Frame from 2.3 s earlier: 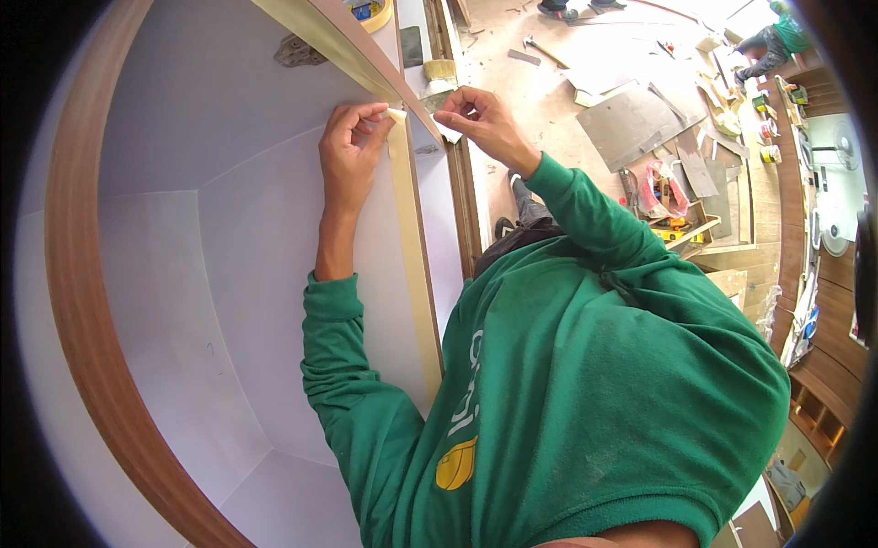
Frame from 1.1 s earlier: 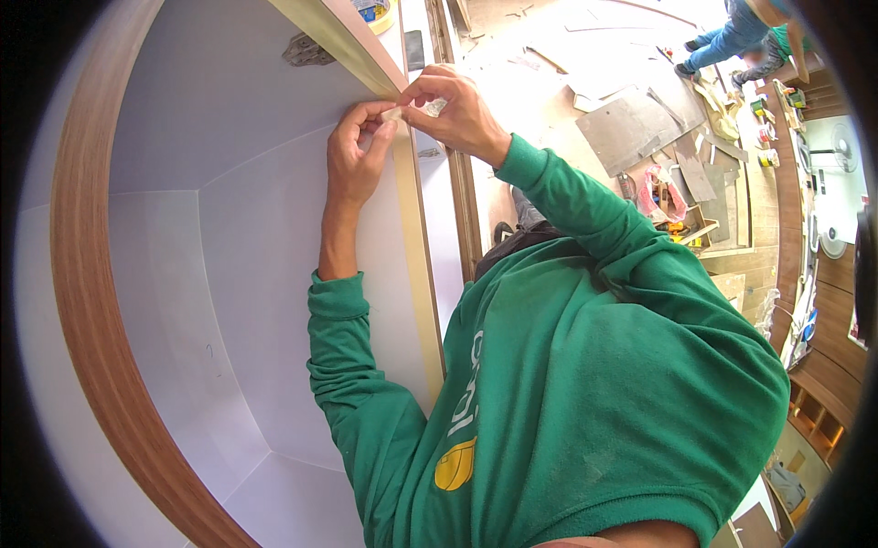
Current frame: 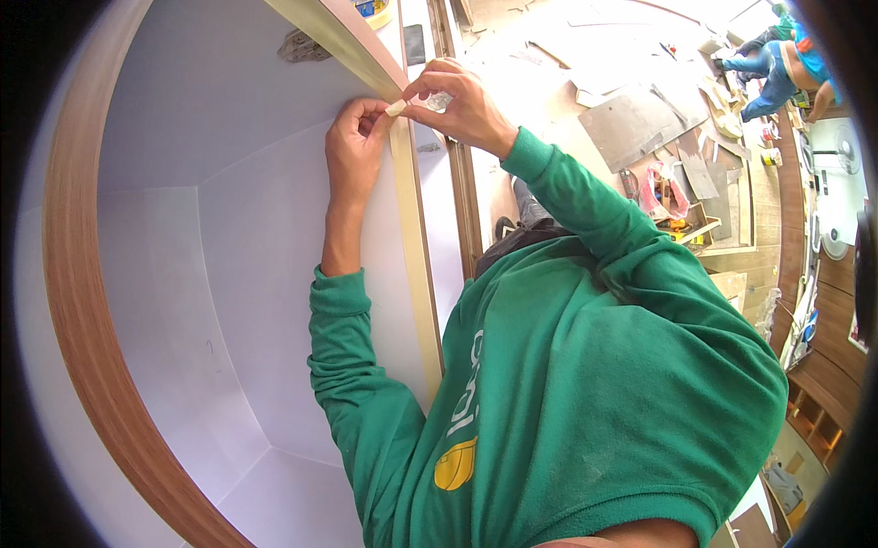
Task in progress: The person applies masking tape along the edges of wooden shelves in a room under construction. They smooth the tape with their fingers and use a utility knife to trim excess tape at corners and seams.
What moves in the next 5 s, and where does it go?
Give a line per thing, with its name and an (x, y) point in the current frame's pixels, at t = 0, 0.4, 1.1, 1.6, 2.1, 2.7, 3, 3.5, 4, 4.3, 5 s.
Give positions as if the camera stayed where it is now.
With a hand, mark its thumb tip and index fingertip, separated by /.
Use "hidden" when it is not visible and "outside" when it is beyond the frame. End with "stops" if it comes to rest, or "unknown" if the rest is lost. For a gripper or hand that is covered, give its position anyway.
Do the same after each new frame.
right hand: (405, 112)/(411, 100) (401, 107)/(409, 97) (403, 109)/(410, 99) (401, 107)/(419, 90) (438, 133)/(424, 121) (434, 142)/(401, 119) (436, 143)/(405, 118) (432, 152)/(405, 117) (433, 158)/(403, 113) stops

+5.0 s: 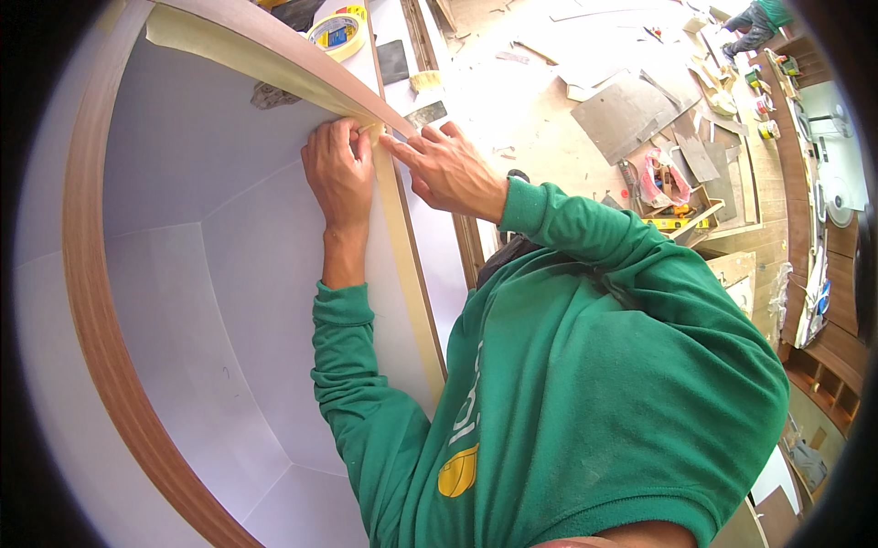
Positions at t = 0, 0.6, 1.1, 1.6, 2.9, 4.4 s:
roll of masking tape: (336, 36) (336, 36) (336, 36) (336, 36) (332, 17) (585, 96)
left hand: (368, 132)/(357, 125) (364, 127)/(348, 133) (338, 132)/(321, 145) (374, 154)/(336, 160) (630, 271)/(623, 278) (666, 258)/(667, 257)
right hand: (421, 176)/(386, 136) (448, 170)/(421, 146) (559, 155)/(550, 142) (518, 80)/(506, 71) (358, 18)/(337, 14) (590, 109)/(592, 107)

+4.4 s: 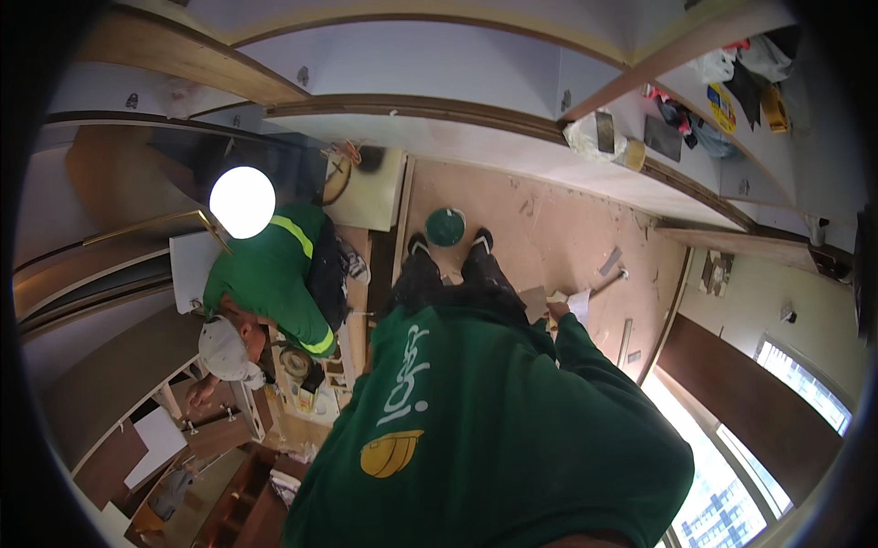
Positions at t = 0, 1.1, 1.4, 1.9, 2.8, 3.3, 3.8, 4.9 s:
roll of masking tape: (556, 301) (534, 236) (555, 123) outside outside outside outside outside
left hand: (380, 326)/(380, 327) (369, 91)/(372, 73) outside outside outside outside unknown
right hand: (540, 302)/(541, 305) (519, 244)/(531, 243) (527, 154)/(544, 146) (503, 9)/outside outside outside outside outside

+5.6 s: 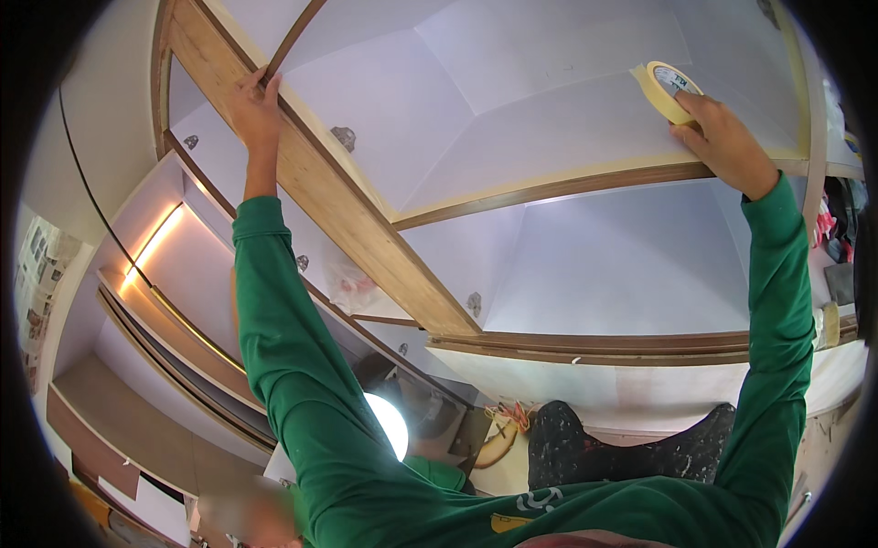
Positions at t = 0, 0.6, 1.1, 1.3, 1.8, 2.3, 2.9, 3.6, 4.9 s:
roll of masking tape: (672, 92) (672, 92) (672, 94) (667, 93) (662, 93) (667, 91) (664, 90) (669, 92) (690, 75)
left hand: (279, 75)/(266, 67) (273, 80)/(260, 69) (331, 1)/outside outside unknown
right hand: (680, 128)/(674, 95) (680, 127)/(674, 94) (678, 132)/(675, 108) (671, 130)/(672, 107) (665, 128)/(663, 109) (666, 128)/(666, 106) (664, 127)/(665, 104) (672, 129)/(670, 103) (706, 101)/(702, 86)

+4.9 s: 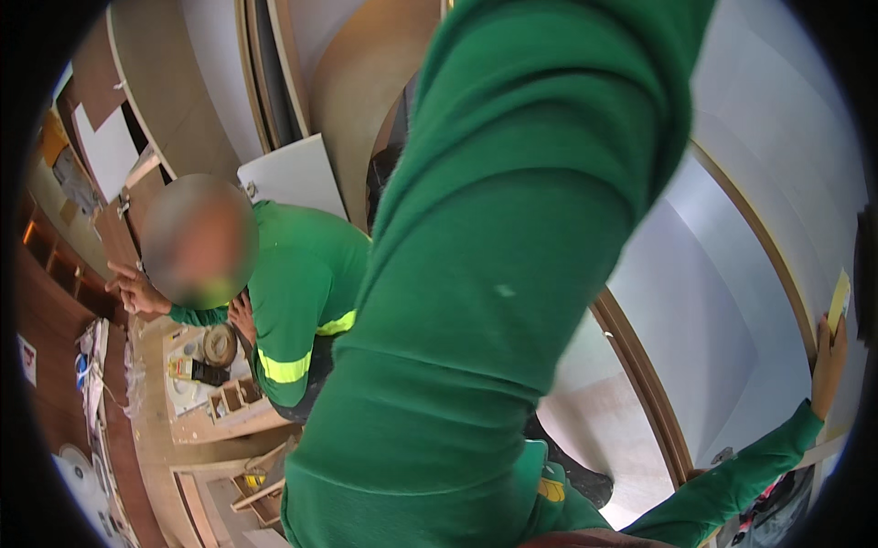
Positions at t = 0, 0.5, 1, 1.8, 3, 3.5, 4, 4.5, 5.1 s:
roll of masking tape: (838, 301) (846, 280) (830, 289) (819, 299) (675, 330) (650, 314) (655, 330) (657, 319) (657, 319)
flat metal scraper blade: (714, 494) (714, 494) (714, 494) (714, 494) (707, 477) (706, 483) (730, 500) (673, 502) (697, 512)
right hand: (828, 323)/(834, 315) (834, 302)/(842, 291) (813, 307)/(823, 303) (786, 336)/(801, 336) (699, 486)/(710, 486) (699, 487)/(715, 487) (730, 513)/(740, 506) (659, 523)/(665, 521) (681, 536)/(684, 531)

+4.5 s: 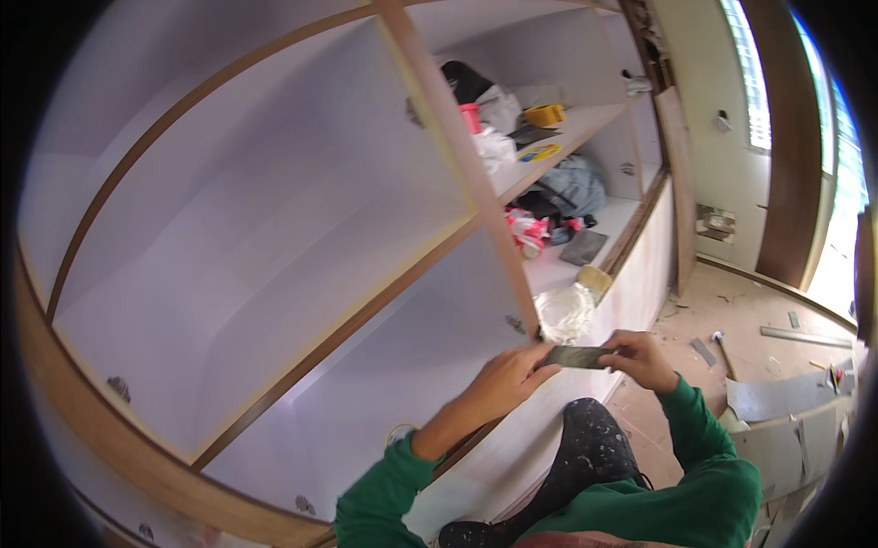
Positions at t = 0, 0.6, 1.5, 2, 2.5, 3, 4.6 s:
flat metal scraper blade: (579, 358) (586, 313) (591, 310) (601, 432) (458, 340) (74, 301) hidden
left hand: (554, 373)/(553, 347) (404, 128)/(358, 134) (493, 416)/(499, 374) (505, 412)/(500, 371) (452, 342)/(452, 293) (79, 273)/(80, 295) (222, 69)/(240, 77)
right hand: (601, 364)/(599, 356) (611, 323)/(605, 321) (617, 321)/(619, 305) (618, 432)/(618, 433) (469, 300)/(463, 288) (389, 254)/(386, 243) (399, 288)/(382, 264)

